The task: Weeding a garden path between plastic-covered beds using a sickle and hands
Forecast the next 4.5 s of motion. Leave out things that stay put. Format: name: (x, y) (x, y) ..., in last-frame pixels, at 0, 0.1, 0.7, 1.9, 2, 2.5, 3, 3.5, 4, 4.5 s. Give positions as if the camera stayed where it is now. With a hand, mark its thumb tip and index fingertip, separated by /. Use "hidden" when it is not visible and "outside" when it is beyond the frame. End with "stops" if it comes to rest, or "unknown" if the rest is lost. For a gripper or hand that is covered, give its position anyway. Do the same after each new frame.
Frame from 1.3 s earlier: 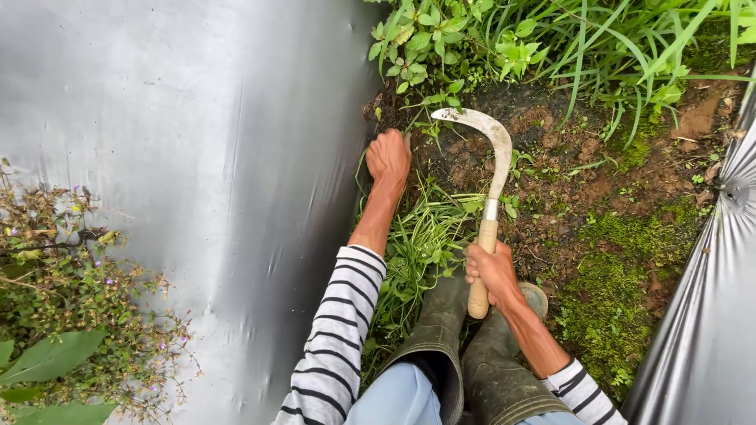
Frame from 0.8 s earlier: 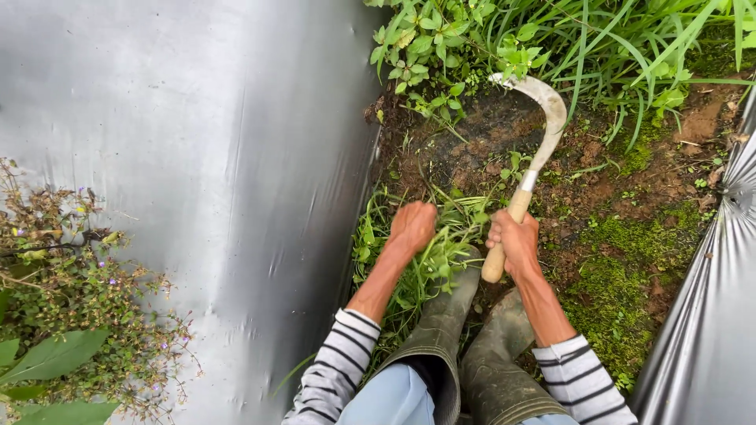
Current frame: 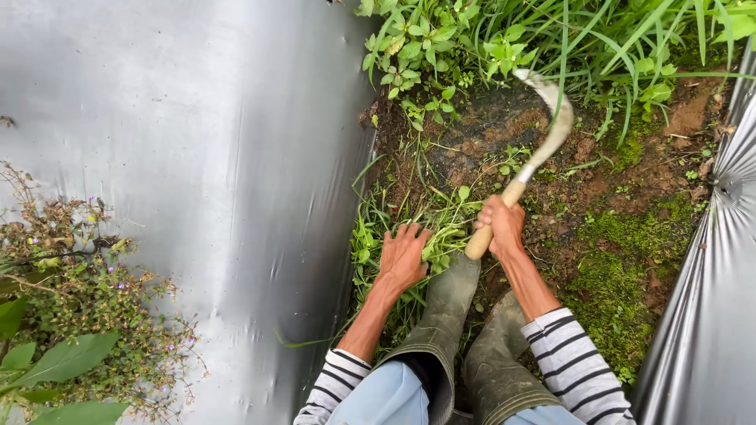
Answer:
curved sickle with wooden handle: (532, 166) (480, 181) (523, 162) (494, 166) (520, 154) (476, 171) (470, 186) (514, 208) (524, 185) (505, 180)
left hand: (423, 268)/(427, 233) (416, 256)/(422, 225) (420, 254)/(419, 224) stops
right hand: (484, 208)/(487, 207) (476, 222)/(477, 221) (486, 208)/(489, 204) (473, 212)/(473, 208) (474, 201)/(476, 197) (469, 213)/(470, 210) (468, 234)/(470, 232) (502, 258)/(504, 255) (494, 230)/(496, 229) (491, 218)/(492, 216)

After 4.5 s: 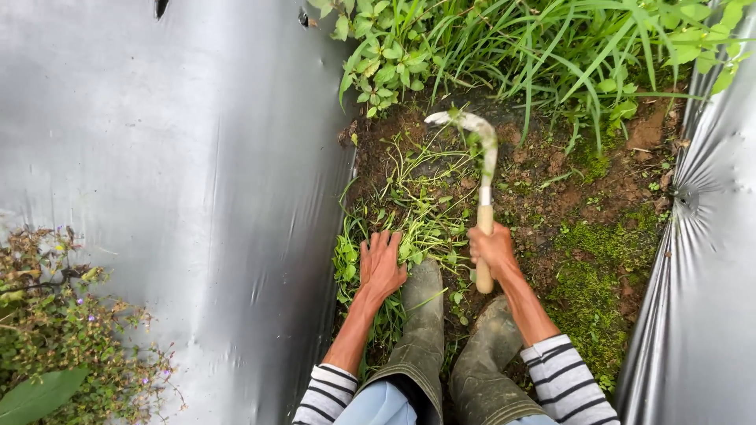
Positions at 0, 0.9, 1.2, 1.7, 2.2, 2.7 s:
curved sickle with wooden handle: (486, 190) (531, 180) (524, 179) (522, 169) (500, 166) (452, 226)
right hand: (472, 227)/(474, 225) (489, 218)/(491, 217) (478, 220)/(480, 217) (479, 213)/(482, 210) (468, 210)/(470, 207) (468, 273)/(468, 269)

